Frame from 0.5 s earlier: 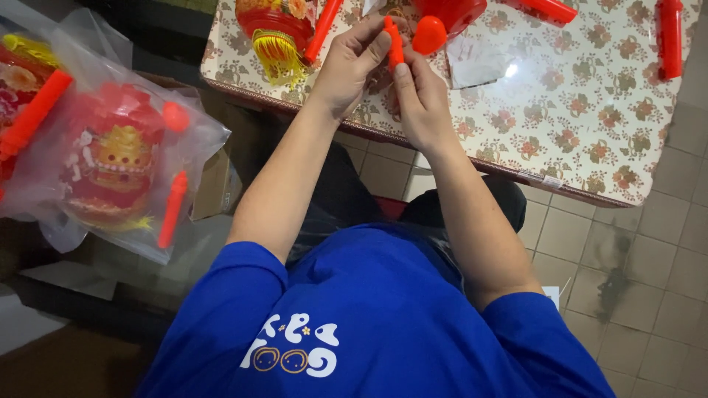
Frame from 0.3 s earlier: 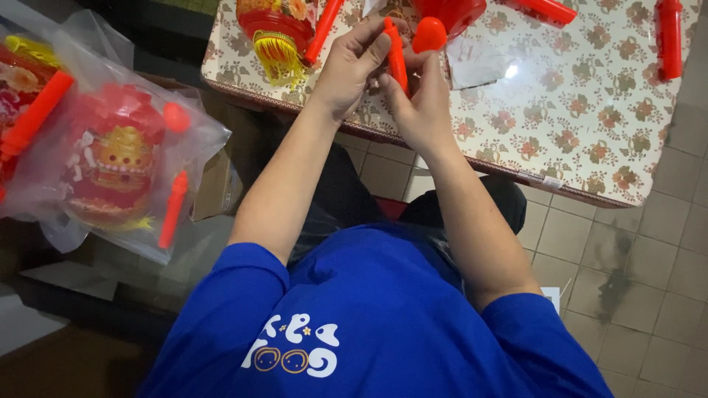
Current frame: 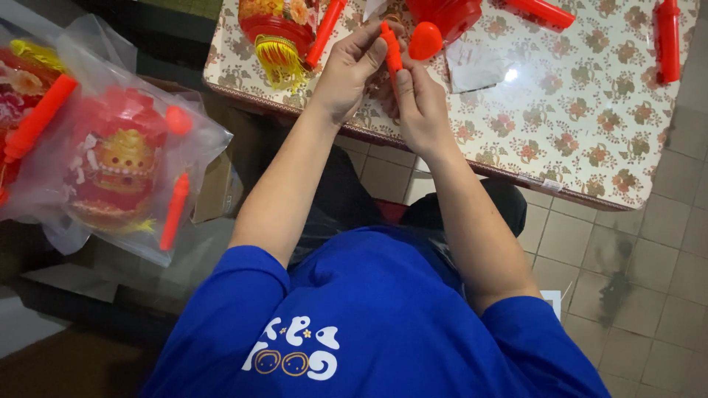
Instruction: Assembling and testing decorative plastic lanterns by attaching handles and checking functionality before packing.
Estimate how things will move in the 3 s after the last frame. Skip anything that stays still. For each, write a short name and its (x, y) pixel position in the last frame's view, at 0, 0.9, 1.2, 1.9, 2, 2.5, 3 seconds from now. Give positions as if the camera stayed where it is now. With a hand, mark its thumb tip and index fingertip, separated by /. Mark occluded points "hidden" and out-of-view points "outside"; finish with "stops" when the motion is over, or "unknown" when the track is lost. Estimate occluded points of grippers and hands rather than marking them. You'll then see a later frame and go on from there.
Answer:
right hand: (401, 71)/(387, 71) (386, 76)/(399, 73) (402, 69)/(389, 82) (384, 78)/(394, 79) (393, 73)/(391, 88) (394, 71)/(388, 77) (394, 73)/(388, 78)

